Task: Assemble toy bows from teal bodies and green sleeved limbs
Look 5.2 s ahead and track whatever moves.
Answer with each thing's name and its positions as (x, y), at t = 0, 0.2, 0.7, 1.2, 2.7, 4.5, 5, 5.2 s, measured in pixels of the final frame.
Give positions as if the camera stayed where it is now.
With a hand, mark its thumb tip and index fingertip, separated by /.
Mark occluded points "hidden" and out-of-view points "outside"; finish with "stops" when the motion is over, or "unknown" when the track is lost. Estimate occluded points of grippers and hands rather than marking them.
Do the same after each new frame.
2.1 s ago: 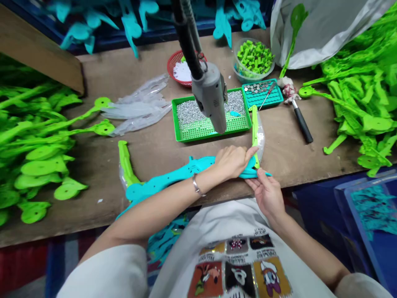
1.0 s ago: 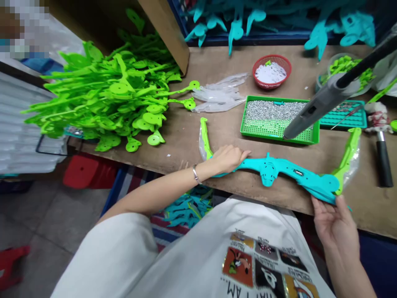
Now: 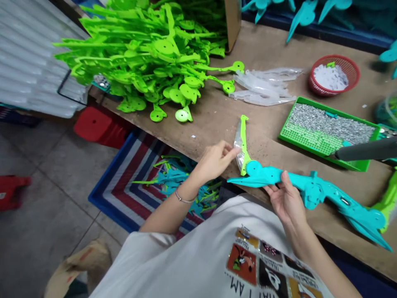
teal toy bow with green sleeved limbs: (313, 190) (310, 191) (302, 186) (302, 184) (314, 176) (315, 178) (308, 175) (309, 175)
grey electric screwdriver: (371, 151) (371, 151) (371, 151) (371, 151) (390, 124) (331, 153) outside (395, 127)
left hand: (243, 150)/(236, 153) (250, 163)/(246, 163) (244, 186)/(250, 154) (244, 180)/(250, 155) (248, 159)/(248, 162) (247, 158)/(244, 163) (252, 164)/(252, 157) (282, 178)/(290, 159)
right hand: (284, 170)/(277, 172) (285, 174)/(277, 175) (288, 178)/(281, 176) (286, 175)/(278, 174) (341, 105)/(345, 105) (273, 149)/(276, 140) (351, 115)/(357, 114) (346, 117)/(350, 117)

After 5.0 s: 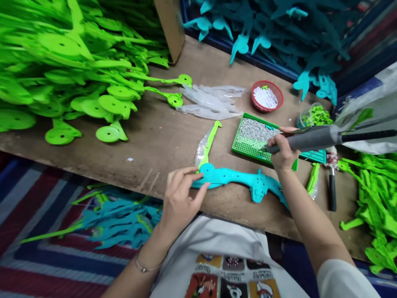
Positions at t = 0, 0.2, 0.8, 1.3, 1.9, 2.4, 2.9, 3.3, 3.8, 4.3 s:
grey electric screwdriver: (308, 139) (307, 138) outside outside outside outside (338, 150) (331, 146) (374, 159) (391, 198)
left hand: (207, 184)/(205, 177) (237, 192)/(242, 173) (292, 213)/(298, 187) (306, 216)/(308, 196) (302, 210)/(306, 194) (277, 191)/(272, 179) (276, 190)/(276, 169) (275, 192)/(272, 173) (263, 156)/(261, 154) (261, 155)/(260, 154)
right hand: (278, 133)/(283, 131) (276, 133)/(279, 132) (362, 213)/(370, 205) (350, 226)/(361, 224) (340, 226)/(339, 213) (342, 173)/(347, 166) (307, 142)/(310, 138) (302, 140)/(304, 138) (325, 149)/(327, 144) (335, 180)/(342, 173)

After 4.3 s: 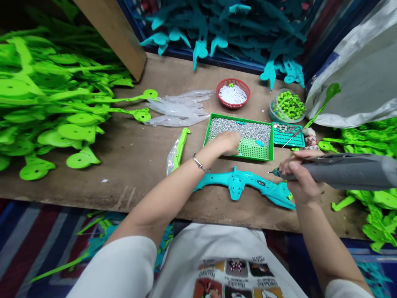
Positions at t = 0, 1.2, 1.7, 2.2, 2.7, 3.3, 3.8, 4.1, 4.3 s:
grey electric screwdriver: (341, 171) hidden (320, 184) (313, 136) (288, 128) (287, 127) (319, 176) (312, 175) (301, 170)
left hand: (235, 152)/(235, 151) (264, 186)/(262, 187) (261, 191)/(262, 189) (260, 185)/(261, 187) (261, 189)/(257, 190) (261, 192)/(263, 187) (258, 201)/(266, 187) (259, 200)/(264, 186) (260, 199)/(263, 188)

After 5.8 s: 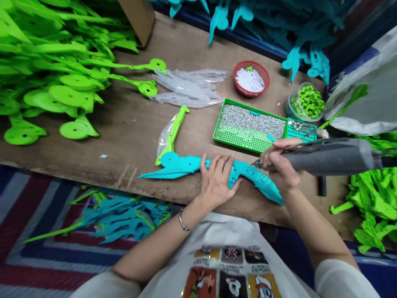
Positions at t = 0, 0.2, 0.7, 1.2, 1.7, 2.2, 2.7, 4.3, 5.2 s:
grey electric screwdriver: (323, 157) (310, 166) (308, 154) (295, 130) (283, 125) (282, 125) (332, 143) (337, 188) (334, 193)
left hand: (241, 178)/(235, 157) (241, 178)/(235, 157) (239, 178)/(234, 157) (240, 177)/(234, 157) (239, 177)/(234, 157) (239, 176)/(234, 156) (245, 158)/(247, 149) (269, 194)/(269, 194) (246, 176)/(251, 156)
right hand: (275, 153)/(279, 144) (263, 165)/(267, 156) (263, 158)/(265, 149) (259, 129)/(264, 123) (249, 130)/(254, 125) (249, 129)/(253, 124) (266, 146)/(271, 134) (290, 187)/(294, 176) (273, 183)/(281, 169)

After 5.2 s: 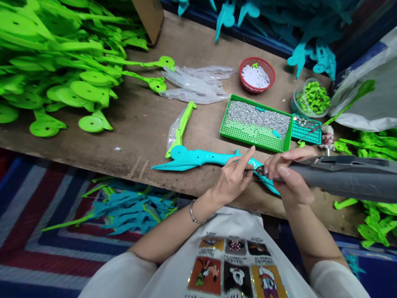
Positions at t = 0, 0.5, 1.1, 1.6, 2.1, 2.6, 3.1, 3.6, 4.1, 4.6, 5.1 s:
teal toy bow with green sleeved limbs: (234, 161) (232, 163) (232, 166) (245, 166) (246, 166) (247, 166) (247, 167) (247, 166) (252, 163) stops
grey electric screwdriver: (338, 176) (307, 148) (258, 143) (307, 126) (301, 126) (330, 126) (310, 183) (315, 158) (303, 122) (312, 133) (265, 148)
left hand: (252, 168)/(257, 148) (242, 176)/(229, 140) (238, 183)/(229, 154) (247, 184)/(239, 154) (249, 184)/(240, 154) (249, 184)/(241, 154) (248, 183)/(242, 154) (248, 183)/(242, 154) (251, 184)/(262, 172) (251, 184)/(261, 174) (251, 185)/(258, 178)
right hand: (280, 171)/(287, 157) (251, 151)/(256, 140) (223, 158)/(227, 155) (272, 124)/(278, 118) (267, 127)/(272, 123) (280, 127)/(286, 119) (263, 179)/(268, 170) (264, 165)/(264, 154) (271, 119)/(277, 116) (261, 135)/(266, 127) (224, 158)/(231, 151)

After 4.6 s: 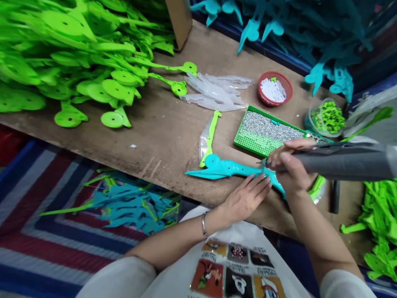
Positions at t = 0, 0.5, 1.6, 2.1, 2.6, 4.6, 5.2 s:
grey electric screwdriver: (341, 161) (284, 165) (306, 127) (278, 159) (285, 152) hidden (338, 153)
left hand: (259, 197)/(271, 188) (260, 198)/(267, 191) (260, 197)/(271, 186) (261, 200)/(268, 191) (261, 198)/(269, 190) (245, 186)/(250, 178) (224, 179)/(220, 162)
right hand: (284, 154)/(289, 147) (240, 170)/(247, 164) (270, 124)/(276, 120) (234, 162)/(236, 155) (249, 148)/(251, 138) unknown

